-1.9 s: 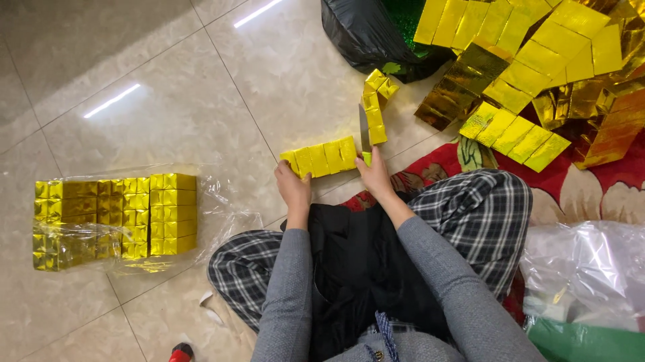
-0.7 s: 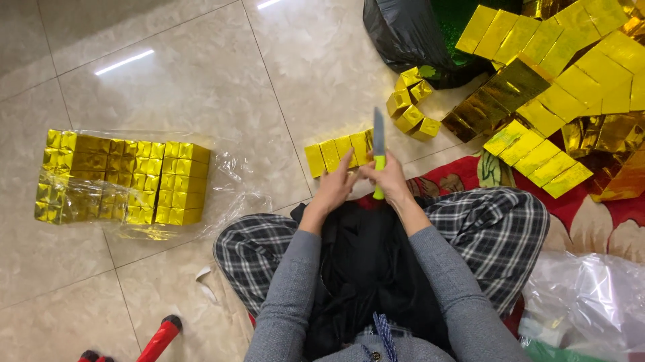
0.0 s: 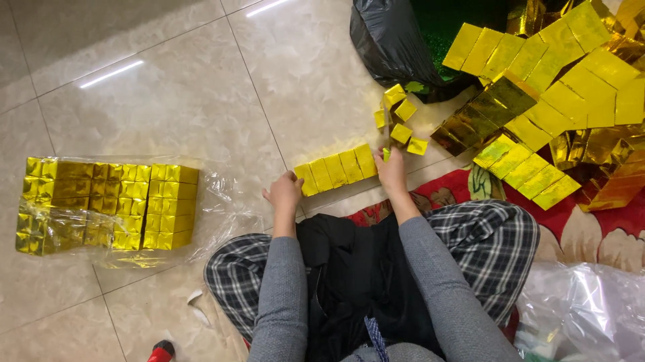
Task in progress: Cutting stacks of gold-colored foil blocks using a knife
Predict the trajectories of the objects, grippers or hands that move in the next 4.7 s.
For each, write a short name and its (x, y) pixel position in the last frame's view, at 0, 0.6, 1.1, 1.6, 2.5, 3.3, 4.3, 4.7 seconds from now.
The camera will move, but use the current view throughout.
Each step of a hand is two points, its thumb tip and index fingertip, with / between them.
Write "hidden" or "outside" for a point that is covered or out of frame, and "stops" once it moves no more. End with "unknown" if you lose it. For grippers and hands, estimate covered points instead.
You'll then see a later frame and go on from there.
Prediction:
knife with lime-green handle: (387, 136) (354, 185) (334, 189) (381, 124) (560, 142) (351, 133) (428, 134) (530, 124)
strip of gold foil blocks: (336, 169) (353, 151) (353, 151) (352, 150) (535, 57) (572, 93) stops
strip of gold foil blocks: (399, 119) (399, 119) (399, 119) (399, 119) (399, 119) (392, 132) (342, 163) (346, 165)
strip of gold foil blocks: (527, 172) (527, 172) (527, 172) (527, 172) (527, 172) (527, 172) (527, 172) (574, 227)
strip of dark gold foil blocks: (484, 113) (484, 113) (484, 113) (484, 113) (484, 113) (484, 113) (484, 113) (571, 84)
strip of gold foil blocks: hidden hidden hidden hidden hidden (497, 162) (528, 156) (595, 168)
left hand: (304, 180)/(298, 181) (327, 184)/(323, 181) (321, 184)/(324, 181) (317, 172)/(313, 171) (307, 164)/(294, 164) (314, 162)/(313, 164) (314, 173)/(294, 166) (316, 176)/(303, 168)
right hand: (373, 157)/(379, 151) (353, 195)/(355, 178) (341, 204)/(347, 202) (382, 149)/(390, 133) (532, 133)/(520, 133) (360, 156)/(377, 145) (429, 147)/(434, 137) (526, 138)/(530, 114)

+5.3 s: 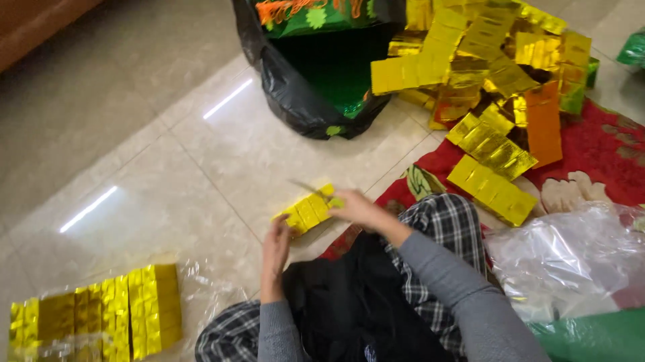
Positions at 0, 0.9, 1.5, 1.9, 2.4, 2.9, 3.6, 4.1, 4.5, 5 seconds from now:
knife with lime-green handle: (317, 193) (356, 175) (341, 169) (306, 225) (306, 238) (302, 234) (314, 233) (343, 165) (400, 153) (390, 166)
strip of gold foil blocks: (307, 211) (305, 214) (307, 209) (307, 195) (305, 196) (308, 196) (313, 193) (308, 198) (347, 140) hidden
left hand: (289, 225)/(289, 214) (282, 231)/(277, 229) (285, 230)/(282, 236) (298, 225)/(296, 229) (294, 231)/(297, 231) (297, 233)/(300, 232) (285, 231)/(289, 232) (282, 218)/(279, 220) (260, 223)/(254, 219) (148, 288)/(127, 301)
right hand: (329, 219)/(329, 203) (341, 191)/(349, 176) (342, 191)/(345, 174) (314, 238)/(308, 223) (315, 248)/(309, 237) (311, 244)/(315, 239) (313, 239)/(318, 230) (334, 174)/(340, 174) (379, 159)/(388, 146) (375, 163)/(374, 169)

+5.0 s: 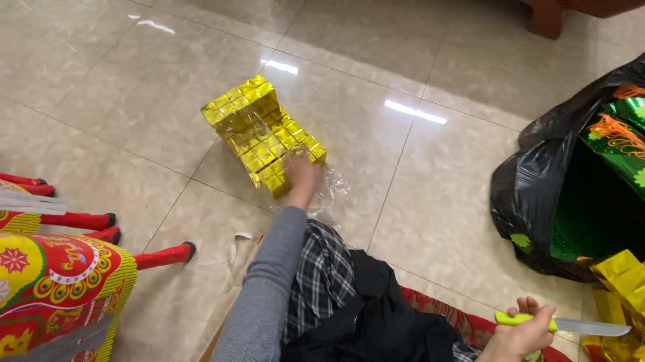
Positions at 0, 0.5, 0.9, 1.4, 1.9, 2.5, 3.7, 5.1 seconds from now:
knife with lime-green handle: (559, 325) (518, 294) (476, 297) (434, 264) (429, 263) (417, 256) (425, 219) (497, 272)
strip of gold foil blocks: (300, 167) (305, 163) (366, 180) (425, 218) (427, 219) (430, 216) (459, 236) (461, 237)
strip of gold foil blocks: (285, 164) (295, 157) (349, 170) (405, 212) (406, 214) (406, 206) (389, 231) (386, 252)
left hand: (322, 157)/(302, 147) (292, 188)/(288, 160) (356, 194)/(341, 161) (415, 232)/(395, 202) (420, 236)/(402, 219) (429, 237)/(404, 208) (416, 221)/(422, 192) (428, 222)/(446, 201)
right hand: (550, 307)/(540, 307) (503, 280)/(500, 285) (463, 293)/(454, 301) (430, 280)/(434, 271) (426, 280)/(429, 271) (414, 266)/(414, 270) (422, 236)/(424, 233) (481, 271)/(483, 273)

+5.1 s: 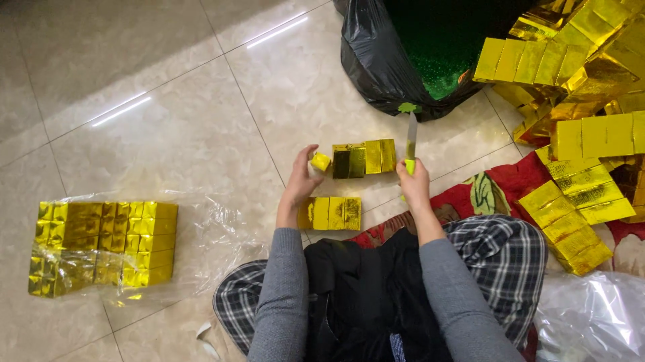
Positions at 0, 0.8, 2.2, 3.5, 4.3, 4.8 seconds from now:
knife with lime-green handle: (410, 153) (380, 162) (411, 143) (344, 184) (346, 178) (412, 133)
strip of gold foil blocks: (358, 159) (354, 163) (352, 164) (374, 150) stops
left hand: (320, 178)/(316, 145) (332, 172)/(320, 154) (320, 169)/(314, 173) (343, 184)/(340, 186) (342, 181)/(344, 182) (325, 165)/(327, 163)
right hand: (399, 164)/(402, 163) (374, 175)/(375, 169) (392, 153)/(400, 145) (352, 199)/(359, 201) (357, 191)/(365, 196) (408, 147)/(417, 137)

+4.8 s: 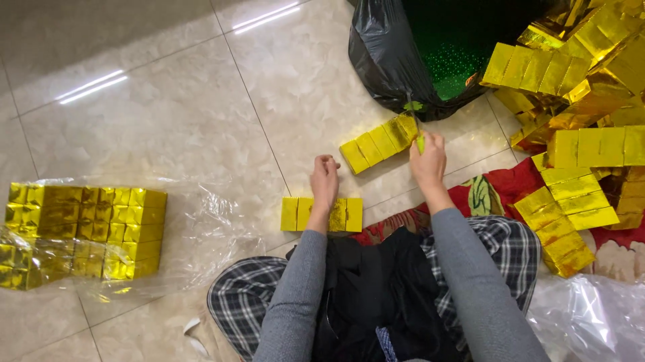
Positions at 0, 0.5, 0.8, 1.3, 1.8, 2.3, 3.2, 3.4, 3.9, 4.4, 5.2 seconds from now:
knife with lime-green handle: (417, 131) (410, 151) (573, 171) (370, 186) (370, 184) (391, 172) (397, 155) (360, 189) (340, 215) (333, 208) (404, 157)
strip of gold foil blocks: (379, 143) (360, 158) (520, 91) (627, 142) hidden hidden hidden hidden hidden hidden hidden
strip of gold foil blocks: (321, 214) (321, 214) (321, 214) (337, 200) (335, 195) (337, 193) (344, 184) (356, 175) stops
left hand: (331, 158)/(331, 157) (330, 158)/(315, 154) (314, 181)/(296, 166) (318, 210)/(300, 204) (355, 215)/(367, 201) (335, 206)/(333, 183) (316, 200)/(308, 203) (331, 197)/(327, 200) (326, 203)/(328, 202) (328, 203)/(329, 202) (328, 185)/(320, 181)
right hand: (413, 145)/(422, 135) (393, 164)/(399, 168) (550, 159)/(537, 165) (369, 197)/(373, 191) (356, 212)/(360, 195) (367, 188)/(380, 177) (388, 176)/(397, 163) (361, 198)/(358, 182) (345, 230)/(347, 218) (344, 226)/(347, 221) (390, 165)/(394, 167)

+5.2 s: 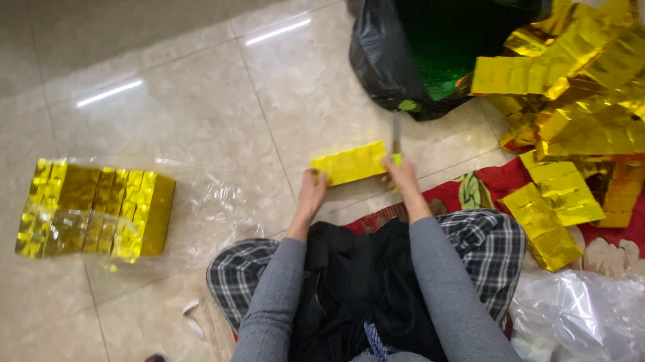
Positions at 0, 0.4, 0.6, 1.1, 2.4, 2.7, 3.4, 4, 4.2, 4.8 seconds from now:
knife with lime-green handle: (396, 149) (446, 156) (602, 160) (486, 148) hidden hidden (352, 174) (339, 188) (339, 188) (336, 178)
strip of gold foil blocks: (350, 164) (404, 123) outside hidden hidden hidden hidden hidden hidden hidden
double-row stack of gold foil blocks: (42, 206) (42, 206) (42, 206) (42, 206) (19, 214) (27, 214) (295, 163) (306, 155) (307, 156) (295, 146)
left hand: (324, 172)/(316, 170) (312, 167)/(304, 162) (316, 169)/(306, 161) (239, 170)/(219, 159) (68, 204)/(30, 183) (88, 205)/(46, 187) (303, 157)/(273, 148) (316, 171)/(300, 171) (315, 172)/(301, 172) (295, 178)/(266, 159)
right hand: (383, 155)/(388, 159) (436, 150)/(434, 155) (593, 141)/(574, 140) (467, 146)/(459, 153) unknown

